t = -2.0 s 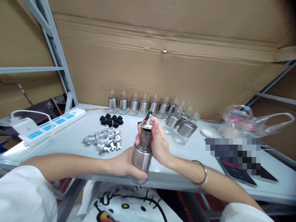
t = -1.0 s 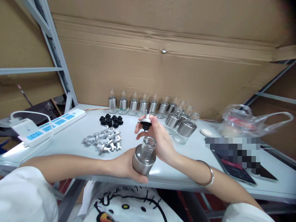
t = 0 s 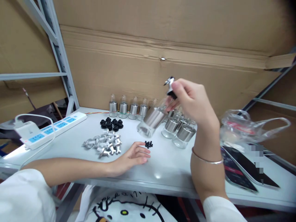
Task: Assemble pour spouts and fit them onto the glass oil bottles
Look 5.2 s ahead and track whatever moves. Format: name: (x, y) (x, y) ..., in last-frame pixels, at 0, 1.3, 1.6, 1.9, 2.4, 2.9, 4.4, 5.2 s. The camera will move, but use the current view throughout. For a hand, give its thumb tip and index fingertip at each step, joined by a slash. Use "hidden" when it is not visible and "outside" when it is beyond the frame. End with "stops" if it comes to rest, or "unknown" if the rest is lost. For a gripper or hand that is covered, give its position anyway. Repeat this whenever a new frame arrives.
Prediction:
glass oil bottle with steel sleeve: (154, 119) (167, 119) stops
silver pour spout body: (170, 84) (172, 101) (172, 100) hidden hidden hidden (135, 146) (138, 156)
black spout flip lid: (167, 81) hidden hidden hidden hidden hidden (134, 139) (138, 144)
black rubber spout stopper: (172, 94) hidden hidden (180, 103) (178, 108) (175, 108) hidden hidden
left hand: (148, 159)/(146, 147) (147, 157)/(147, 154) (147, 157)/(147, 154) (148, 157)/(147, 154) (148, 157)/(147, 155) (147, 157)/(147, 155) (146, 152)/(143, 158) (145, 150)/(137, 167)
right hand: (170, 82)/(167, 96) (168, 101)/(171, 106) (170, 100)/(172, 104) (177, 98)/(177, 106) (172, 103)/(174, 108) (171, 102)/(172, 109) (139, 146)/(132, 147) (142, 152)/(137, 153)

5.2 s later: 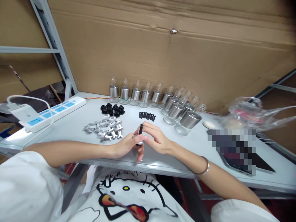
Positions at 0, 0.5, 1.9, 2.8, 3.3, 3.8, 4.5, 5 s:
silver pour spout body: (140, 141) (138, 139) (141, 143) (140, 145) (143, 150) (143, 150) (143, 150) (142, 144)
black spout flip lid: (141, 129) (144, 134) (145, 146) (147, 143) (149, 142) (156, 117) (155, 120) (152, 117)
black rubber spout stopper: hidden hidden (137, 144) (137, 146) (137, 151) (138, 151) (138, 152) (137, 146)
left hand: (148, 136)/(139, 151) (149, 145)/(138, 153) (150, 154)/(144, 160) (152, 159)/(146, 153) (150, 162)/(145, 158) (150, 163)/(146, 158) (150, 164)/(146, 158) (153, 155)/(146, 150)
right hand: (144, 137)/(138, 138) (142, 140)/(135, 131) (146, 132)/(153, 143) (141, 153)/(147, 140) (148, 137)/(151, 143) (157, 113)/(157, 116) (158, 123)/(154, 119) (153, 115)/(153, 118)

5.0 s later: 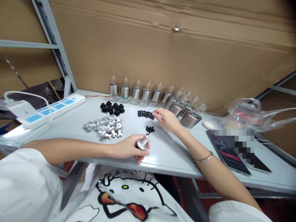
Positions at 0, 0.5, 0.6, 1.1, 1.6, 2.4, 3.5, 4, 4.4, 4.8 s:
silver pour spout body: (142, 143) (143, 143) (143, 143) (144, 145) (144, 150) (144, 147) stops
small black spout tip: (148, 134) (148, 135) (148, 135) (149, 136) (152, 120) (152, 124) (152, 127) hidden hidden hidden
black rubber spout stopper: (137, 145) (138, 145) (138, 144) (138, 146) (138, 152) (138, 149) stops
left hand: (153, 154)/(146, 149) (153, 154)/(148, 148) (153, 153)/(147, 148) (152, 155)/(149, 151) (153, 167)/(150, 159) (155, 162)/(150, 155) stops
right hand: (153, 114)/(153, 117) (145, 133)/(147, 138) (145, 132)/(149, 139) (143, 133)/(151, 145) (152, 119)/(153, 124) (154, 123)/(152, 125) (158, 126)/(147, 128) (155, 127)/(146, 130) (148, 128)/(143, 132) (145, 131)/(145, 134)

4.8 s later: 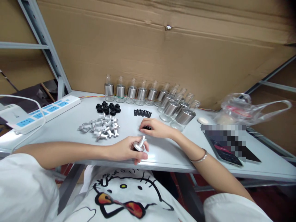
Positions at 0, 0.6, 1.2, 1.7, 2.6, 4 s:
silver pour spout body: (140, 145) (139, 143) (142, 137) (142, 132) (146, 130) (147, 114)
black rubber spout stopper: (135, 147) (134, 144) (135, 138) (137, 132) (140, 129) (106, 105)
left hand: (150, 158)/(146, 151) (150, 153)/(144, 155) (139, 132)/(136, 146) (139, 126)/(124, 147) (140, 132)/(133, 137) (104, 104)/(111, 104)
right hand: (141, 130)/(141, 132) (138, 137)/(141, 141) (140, 147)/(148, 139) (143, 139)/(142, 134) (147, 133)/(150, 128) (150, 117)/(147, 115)

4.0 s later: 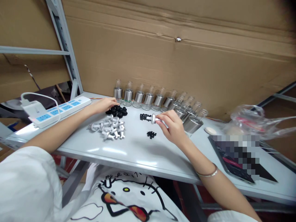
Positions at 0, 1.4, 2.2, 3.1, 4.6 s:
silver pour spout body: (155, 119) (127, 128) stops
left hand: (113, 106)/(119, 106) (116, 114)/(117, 118) (116, 113)/(120, 116) (117, 114)/(119, 117) (119, 107)/(120, 102)
right hand: (157, 122)/(155, 120) (128, 139)/(126, 139) (128, 141)/(125, 139) (127, 141)/(126, 140) (167, 125)/(166, 115)

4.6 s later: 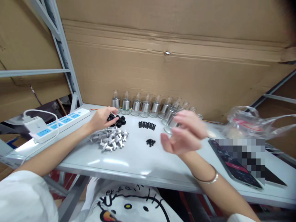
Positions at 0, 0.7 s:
left hand: (117, 117)/(117, 112) (109, 69)/(100, 55)
right hand: (161, 133)/(160, 123) (185, 110)/(190, 100)

